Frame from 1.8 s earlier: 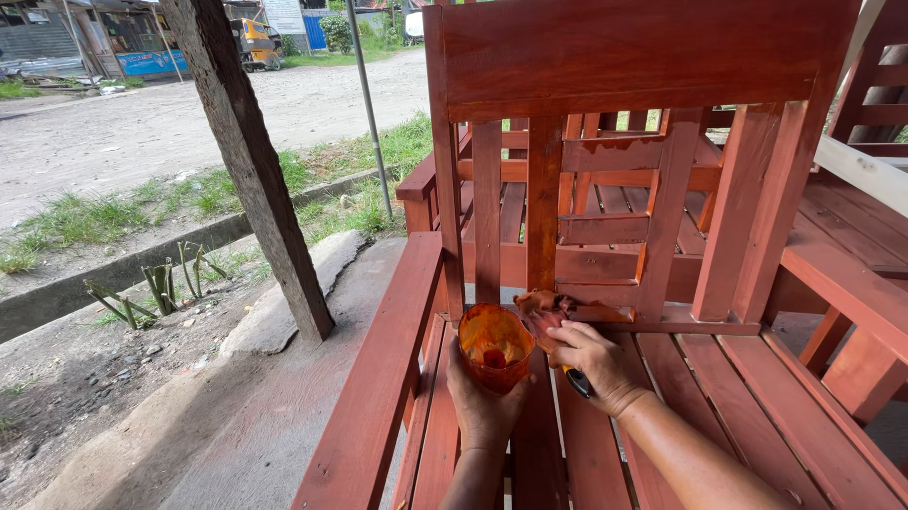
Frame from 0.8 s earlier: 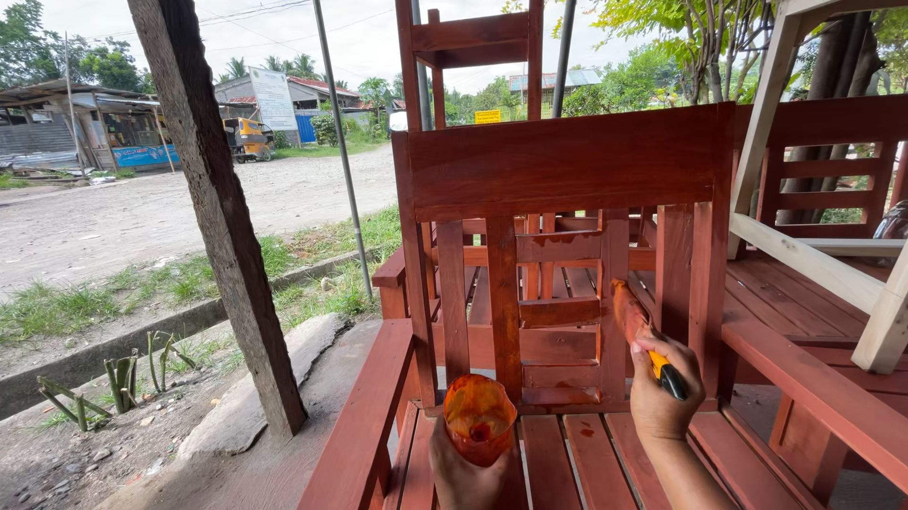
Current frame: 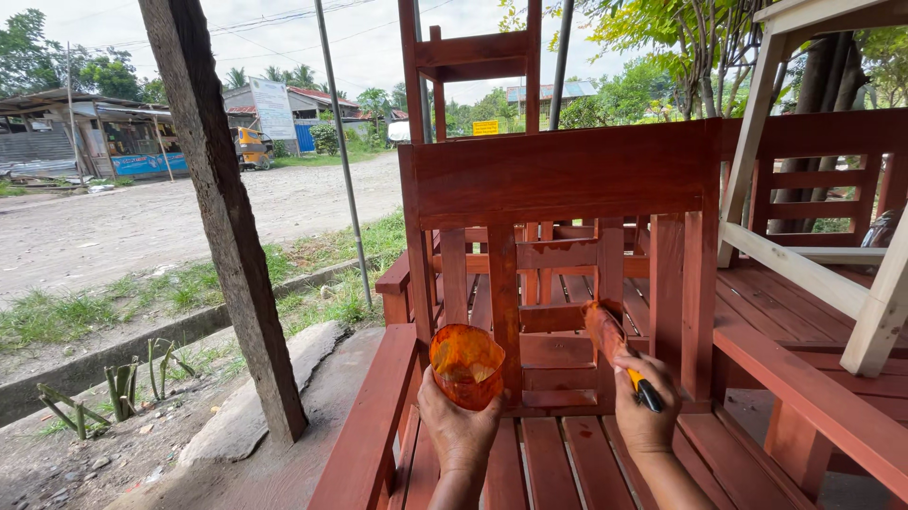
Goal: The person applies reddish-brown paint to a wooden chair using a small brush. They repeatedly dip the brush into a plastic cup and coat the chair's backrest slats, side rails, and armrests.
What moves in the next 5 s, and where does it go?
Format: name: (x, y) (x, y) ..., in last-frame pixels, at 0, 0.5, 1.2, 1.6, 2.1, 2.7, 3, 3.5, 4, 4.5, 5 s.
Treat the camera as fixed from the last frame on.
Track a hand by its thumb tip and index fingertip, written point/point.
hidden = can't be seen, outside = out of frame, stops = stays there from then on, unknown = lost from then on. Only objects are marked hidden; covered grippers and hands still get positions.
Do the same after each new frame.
orange-stained plastic cup: (467, 367) (469, 356) (478, 357) (457, 372) (457, 373) (455, 423) (452, 438) (453, 435) (434, 436) stops
paintbrush with yellow and black handle: (623, 357) (546, 300) (632, 276) (473, 280) (460, 268) (472, 365) (479, 386) (468, 243) (472, 363) (483, 424) (478, 412)
left hand: (506, 391)/(430, 364) (505, 384)/(430, 355) (516, 383)/(438, 355) (498, 392)/(421, 367) (496, 392)/(421, 372) (491, 444)/(418, 422) (483, 464)/(414, 437) (482, 458)/(412, 428) (467, 454)/(394, 433) stops
right hand: (619, 367)/(621, 360) (538, 311)/(543, 306) (618, 281)/(622, 279) (469, 296)/(465, 289) (472, 284)/(457, 284) (482, 381)/(473, 384) (479, 397)/(476, 392) (475, 249)/(467, 249) (481, 375)/(472, 377) (480, 429)/(475, 426) (483, 413)/(472, 411)

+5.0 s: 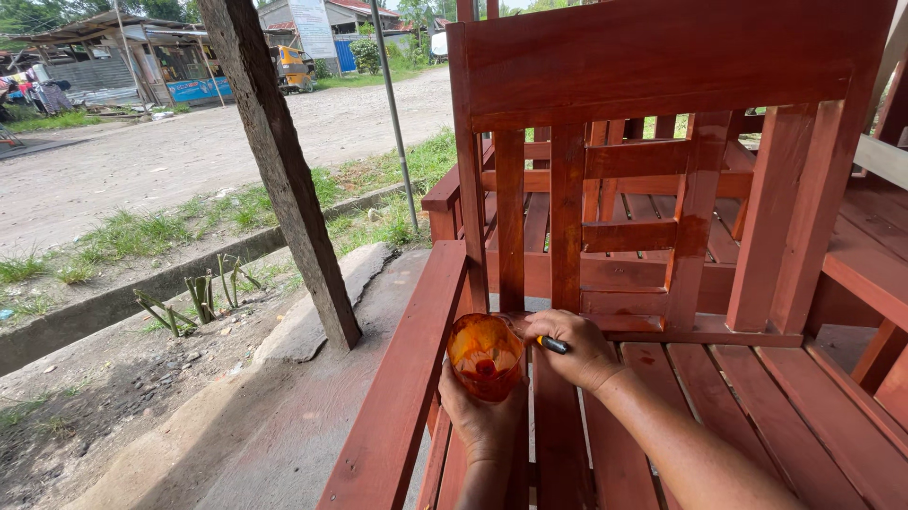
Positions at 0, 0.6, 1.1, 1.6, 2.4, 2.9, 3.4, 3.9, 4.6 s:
orange-stained plastic cup: (487, 357) (487, 357) (491, 359) (498, 356) (497, 357) (494, 357) (486, 356) (512, 355) (519, 357)
paintbrush with yellow and black handle: (535, 336) (565, 318) (557, 235) (559, 177) (533, 321) (564, 325) (630, 324) (715, 337) (606, 335)
left hand: (522, 375)/(447, 353) (525, 377)/(447, 353) (531, 384)/(452, 354) (535, 385)/(456, 355) (535, 383)/(458, 355) (530, 384)/(456, 354) (527, 384)/(452, 352) (551, 380)/(476, 353) (560, 383)/(485, 354)
right hand: (540, 337)/(528, 334) (558, 316)/(562, 317) (548, 237)/(554, 236) (550, 177)/(554, 178) (531, 325)/(531, 321) (562, 325)/(568, 324) (631, 329)/(636, 327) (706, 338)/(716, 343) (603, 344)/(609, 342)

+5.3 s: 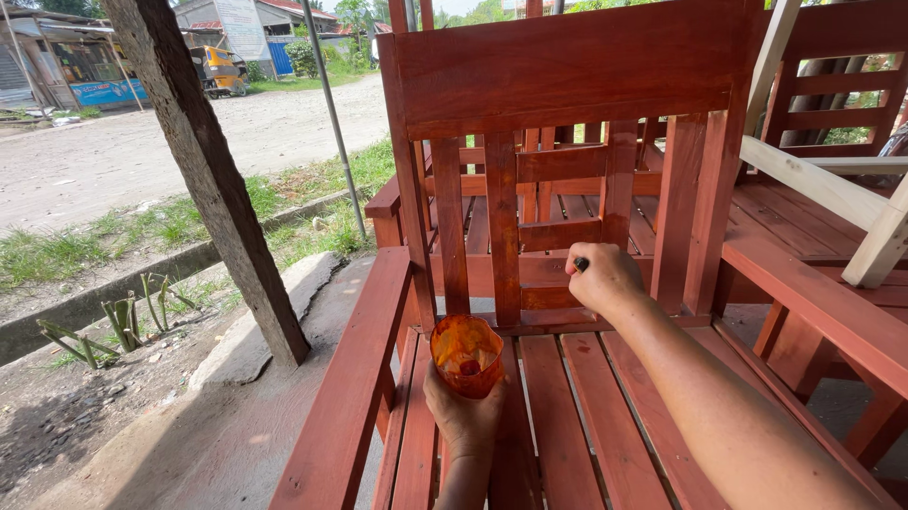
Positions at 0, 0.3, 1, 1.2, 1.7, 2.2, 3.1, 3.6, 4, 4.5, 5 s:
orange-stained plastic cup: (467, 356) (468, 355) (471, 356) (471, 357) (472, 356) (471, 356) (470, 355) (471, 354) (472, 355) (465, 354) (512, 342)
paintbrush with yellow and black handle: (580, 264) (597, 244) (578, 287) (565, 288) (579, 280) (606, 259) (535, 341) (563, 340) (583, 329) (640, 267) (636, 303)
left hand: (505, 378)/(432, 356) (507, 380)/(433, 356) (509, 381)/(436, 355) (511, 380)/(436, 353) (512, 381)/(437, 356) (511, 382)/(438, 354) (509, 381)/(434, 353) (510, 381)/(437, 353) (511, 380)/(437, 353) (505, 378)/(434, 352) (556, 368)/(480, 337)
right hand: (582, 273)/(571, 273) (593, 247)/(588, 245) (582, 284)/(590, 282) (582, 285)/(576, 286) (589, 273)/(594, 274) (603, 262)/(598, 258) (545, 363)/(534, 358) (570, 355)/(557, 350) (597, 339)/(588, 341) (654, 275)/(644, 274) (644, 318)/(634, 323)

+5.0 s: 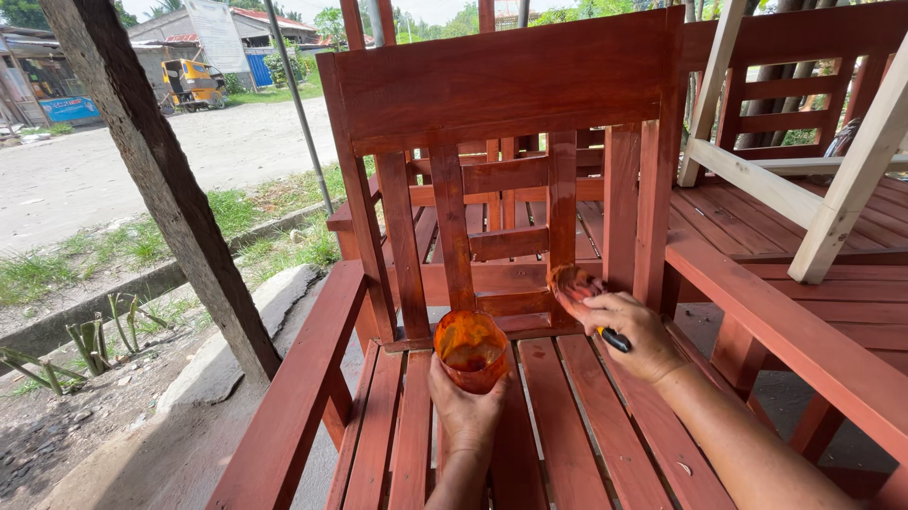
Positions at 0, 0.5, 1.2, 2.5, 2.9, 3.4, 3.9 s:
orange-stained plastic cup: (471, 351) (506, 354) (517, 265) (504, 273) (500, 282) (456, 280) (437, 290)
paintbrush with yellow and black handle: (589, 307) (586, 264) (588, 108) (586, 291) (588, 311) (566, 193) (498, 198)
left hand: (514, 375)/(439, 348) (543, 382)/(472, 344) (556, 297)/(479, 259) (546, 301)/(468, 272) (543, 307)/(467, 279) (501, 301)/(431, 280) (478, 310)/(412, 289)
right hand: (597, 322)/(587, 327) (596, 267)/(590, 274) (602, 120)/(592, 121) (600, 313)/(590, 311) (598, 322)/(592, 330) (554, 210)/(560, 206) (495, 209)/(499, 206)

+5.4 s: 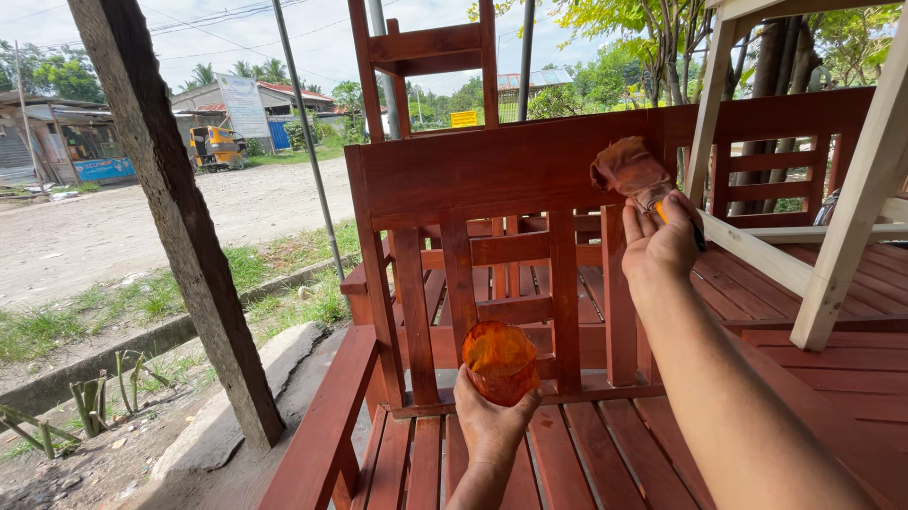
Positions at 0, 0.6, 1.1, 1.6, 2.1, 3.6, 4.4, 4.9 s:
orange-stained plastic cup: (499, 363) (527, 333) (534, 333) (551, 382) (558, 413) (555, 418) (556, 418) (563, 419)
paintbrush with yellow and black handle: (648, 191) (651, 182) (646, 193) (649, 285) (656, 339) (678, 416) (674, 337) (667, 394)
left hand: (543, 385)/(467, 357) (567, 361)/(492, 332) (573, 362)/(499, 335) (593, 414)/(516, 381) (600, 449)/(523, 402) (602, 455)/(526, 407) (602, 457)/(523, 408) (606, 463)/(523, 405)
right hand: (675, 193)/(678, 190) (664, 179)/(670, 177) (656, 191)/(667, 187) (657, 293)/(666, 291) (663, 349)/(673, 347) (687, 407)/(697, 411) (680, 337)/(693, 338) (665, 385)/(680, 385)

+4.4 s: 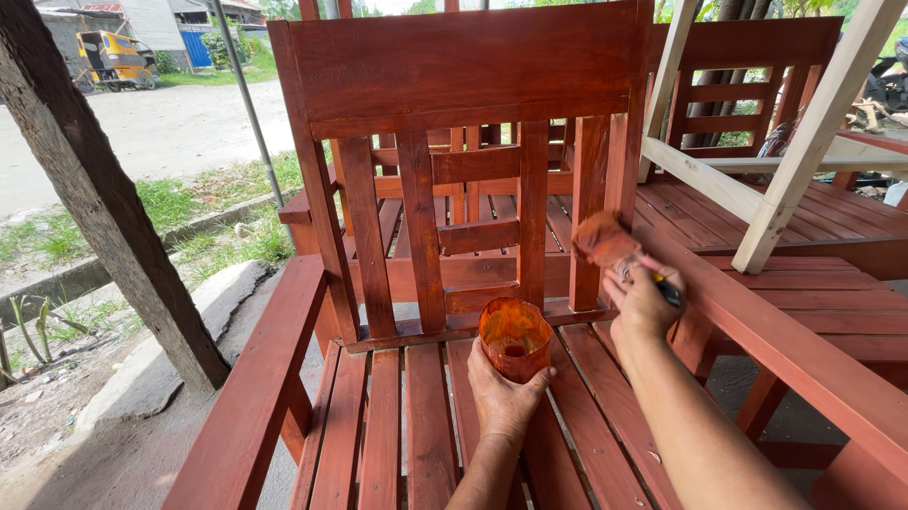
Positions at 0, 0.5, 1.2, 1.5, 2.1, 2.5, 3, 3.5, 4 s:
paintbrush with yellow and black handle: (627, 259) (616, 313) (589, 303) (577, 288) (566, 298) (571, 287) (560, 308) (573, 227) (571, 262)
right hand: (633, 259)/(645, 260) (614, 305)/(628, 304) (582, 299)/(589, 296) (572, 289)/(576, 285) (563, 303)/(561, 298) (563, 294)/(566, 289) (562, 318)/(554, 316) (572, 241)/(567, 236) (560, 273)/(565, 270)

